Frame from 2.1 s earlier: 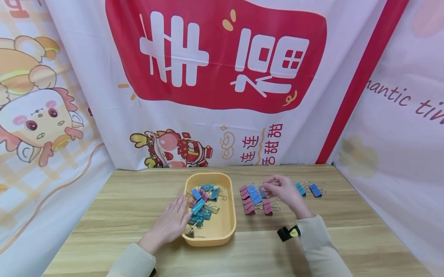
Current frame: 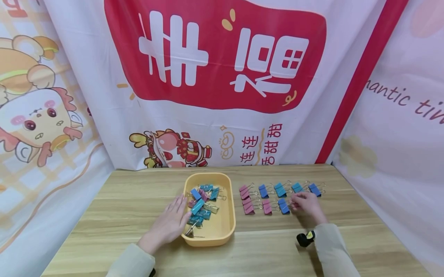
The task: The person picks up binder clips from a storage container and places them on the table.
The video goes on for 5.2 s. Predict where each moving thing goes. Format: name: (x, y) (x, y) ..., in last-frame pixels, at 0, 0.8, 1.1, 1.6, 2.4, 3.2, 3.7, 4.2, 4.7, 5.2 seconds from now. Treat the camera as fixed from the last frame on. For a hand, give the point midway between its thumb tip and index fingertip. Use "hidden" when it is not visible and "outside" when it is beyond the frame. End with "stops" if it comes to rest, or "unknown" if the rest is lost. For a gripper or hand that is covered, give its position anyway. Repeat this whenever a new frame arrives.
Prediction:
teal binder clip: (198, 206) (198, 206) (198, 206) (198, 206) (198, 206) (198, 206) (198, 207) (199, 205) (207, 202) (221, 197)
right hand: (288, 197) (289, 191) (282, 184) (255, 182) (216, 195) (202, 212) (200, 214) (200, 211) (211, 203) (228, 192)

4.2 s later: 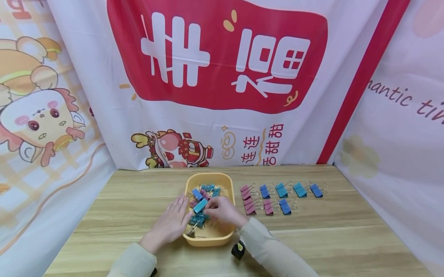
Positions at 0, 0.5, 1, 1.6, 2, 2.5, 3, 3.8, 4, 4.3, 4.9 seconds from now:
teal binder clip: (201, 205) (208, 202) (223, 198) (243, 189) (259, 184) (276, 183) (291, 187) (301, 200) (302, 204) stops
right hand: (202, 211) (212, 203) (230, 193) (249, 183) (265, 178) (282, 176) (297, 180) (308, 195) (308, 197) stops

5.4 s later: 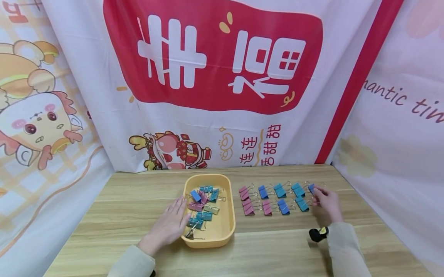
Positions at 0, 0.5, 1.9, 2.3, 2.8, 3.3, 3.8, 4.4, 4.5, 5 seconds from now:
teal binder clip: (205, 216) (205, 216) (205, 216) (205, 216) (205, 216) (204, 216) (204, 219) (216, 203) (220, 198) (242, 187)
right hand: (309, 187) (293, 172) (221, 187) (208, 201) (198, 215) (196, 220) (201, 213) (217, 194) (222, 190) (244, 178)

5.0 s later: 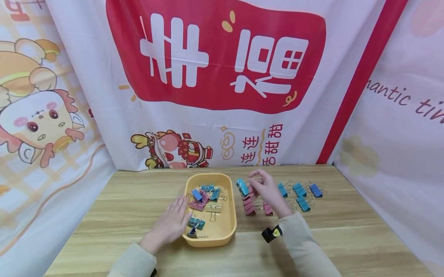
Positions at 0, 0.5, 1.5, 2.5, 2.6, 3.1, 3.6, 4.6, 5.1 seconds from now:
teal binder clip: (243, 187) (266, 181) (304, 185) (320, 199) (320, 200) (321, 203) stops
right hand: (245, 178) (269, 172) (307, 178) (326, 194) (327, 196) (326, 200) (329, 201) (313, 165) (271, 161)

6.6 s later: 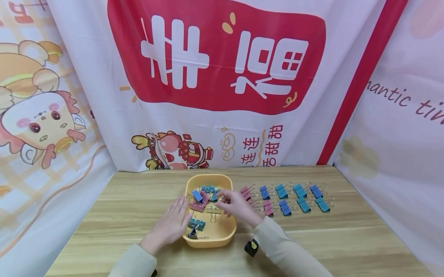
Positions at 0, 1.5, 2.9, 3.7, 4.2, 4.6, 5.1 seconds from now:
yellow binder clip: (214, 210) (210, 217) (228, 206) (242, 213) (248, 222) (251, 225) (252, 226)
right hand: (211, 201) (208, 214) (231, 196) (248, 205) (253, 213) (255, 217) (258, 222)

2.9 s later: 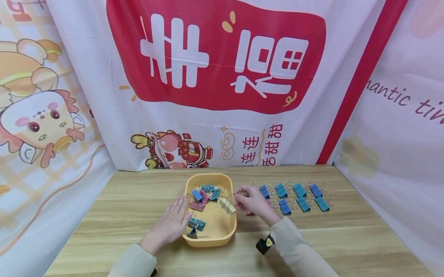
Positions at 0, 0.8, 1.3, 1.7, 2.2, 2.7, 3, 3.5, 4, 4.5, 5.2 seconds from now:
yellow binder clip: (228, 205) (242, 212) (248, 221) (250, 224) stops
right hand: (230, 196) (247, 205) (253, 212) (255, 216) (258, 221) (258, 222) (258, 221) (259, 212) (238, 199) (210, 208) (199, 222)

